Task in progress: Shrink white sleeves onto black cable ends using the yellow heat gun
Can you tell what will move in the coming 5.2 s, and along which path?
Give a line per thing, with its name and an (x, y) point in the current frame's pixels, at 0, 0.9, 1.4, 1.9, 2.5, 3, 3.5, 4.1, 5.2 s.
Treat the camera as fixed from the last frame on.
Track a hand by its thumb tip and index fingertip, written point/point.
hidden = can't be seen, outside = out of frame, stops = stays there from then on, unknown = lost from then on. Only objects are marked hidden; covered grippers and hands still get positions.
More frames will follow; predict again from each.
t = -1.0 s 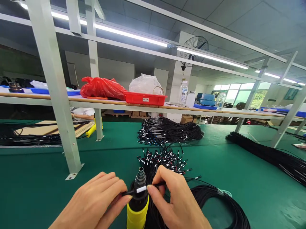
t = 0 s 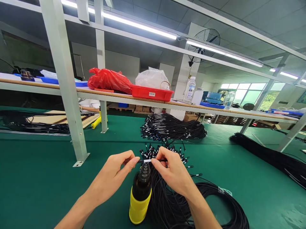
left hand: (140, 156)/(130, 171) (138, 154)/(131, 172) (141, 156)/(134, 166) (139, 156)/(132, 168) (138, 155)/(131, 171) (139, 157)/(134, 163) (138, 156)/(133, 163) (139, 157)/(132, 169) (136, 155)/(126, 173)
right hand: (153, 160)/(159, 166) (154, 159)/(154, 168) (155, 160)/(153, 165) (155, 159)/(154, 167) (156, 160)/(155, 166) (155, 160)/(154, 164) (155, 159)/(152, 166) (157, 160)/(154, 169) (155, 159)/(157, 176)

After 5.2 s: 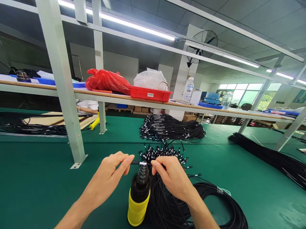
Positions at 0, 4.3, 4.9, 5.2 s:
black cable with white sleeve: hidden outside (145, 177) (144, 171)
left hand: (134, 156)/(124, 175) outside (137, 179)/(124, 194) (137, 173)/(124, 187)
right hand: (153, 160)/(155, 178) outside (157, 174)/(155, 181) (154, 168)/(152, 174)

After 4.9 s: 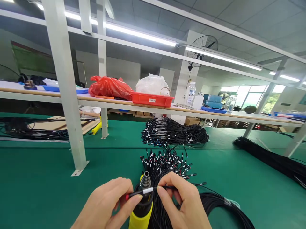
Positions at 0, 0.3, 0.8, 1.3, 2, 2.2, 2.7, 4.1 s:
black cable with white sleeve: (148, 190) (147, 183) (149, 175) (148, 172) stops
left hand: (140, 193)/(126, 210) (140, 186)/(126, 202) (136, 174)/(130, 179) (139, 167)/(129, 184) (141, 168)/(135, 177) (138, 164)/(129, 182) (141, 168)/(134, 177) (138, 168)/(134, 175)
right hand: (160, 187)/(158, 194) (157, 180)/(155, 187) (157, 172)/(158, 180) (156, 171)/(157, 178) (158, 170)/(155, 178) (159, 170)/(156, 178) (158, 174)/(155, 177) (157, 172)/(156, 181)

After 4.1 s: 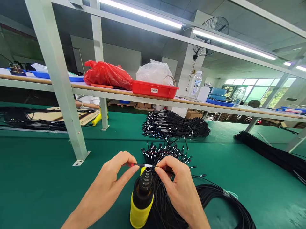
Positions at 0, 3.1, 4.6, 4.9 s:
black cable with white sleeve: hidden (149, 194) (149, 168) (149, 168)
left hand: (138, 164)/(134, 170) (136, 201)/(144, 194) (140, 165)/(133, 178) (139, 165)/(134, 175)
right hand: (159, 168)/(157, 177) (158, 193)/(158, 201) (157, 167)/(159, 177) (158, 167)/(156, 175)

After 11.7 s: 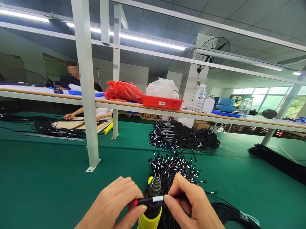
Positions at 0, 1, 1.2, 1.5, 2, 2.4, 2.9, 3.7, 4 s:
black cable with white sleeve: (158, 198) (158, 173) (158, 173) stops
left hand: (146, 205)/(138, 207) (150, 169)/(145, 182) (150, 169)/(145, 181) (149, 170)/(146, 179) (148, 167)/(141, 184) (150, 168)/(144, 180) (149, 166)/(142, 181) (149, 166)/(145, 179) (149, 169)/(148, 168)
right hand: (165, 197)/(172, 205) (165, 173)/(169, 180) (165, 172)/(170, 180) (166, 172)/(169, 179) (168, 172)/(165, 181) (168, 173)/(166, 180) (168, 171)/(166, 181) (168, 173)/(167, 183) (168, 173)/(166, 180)

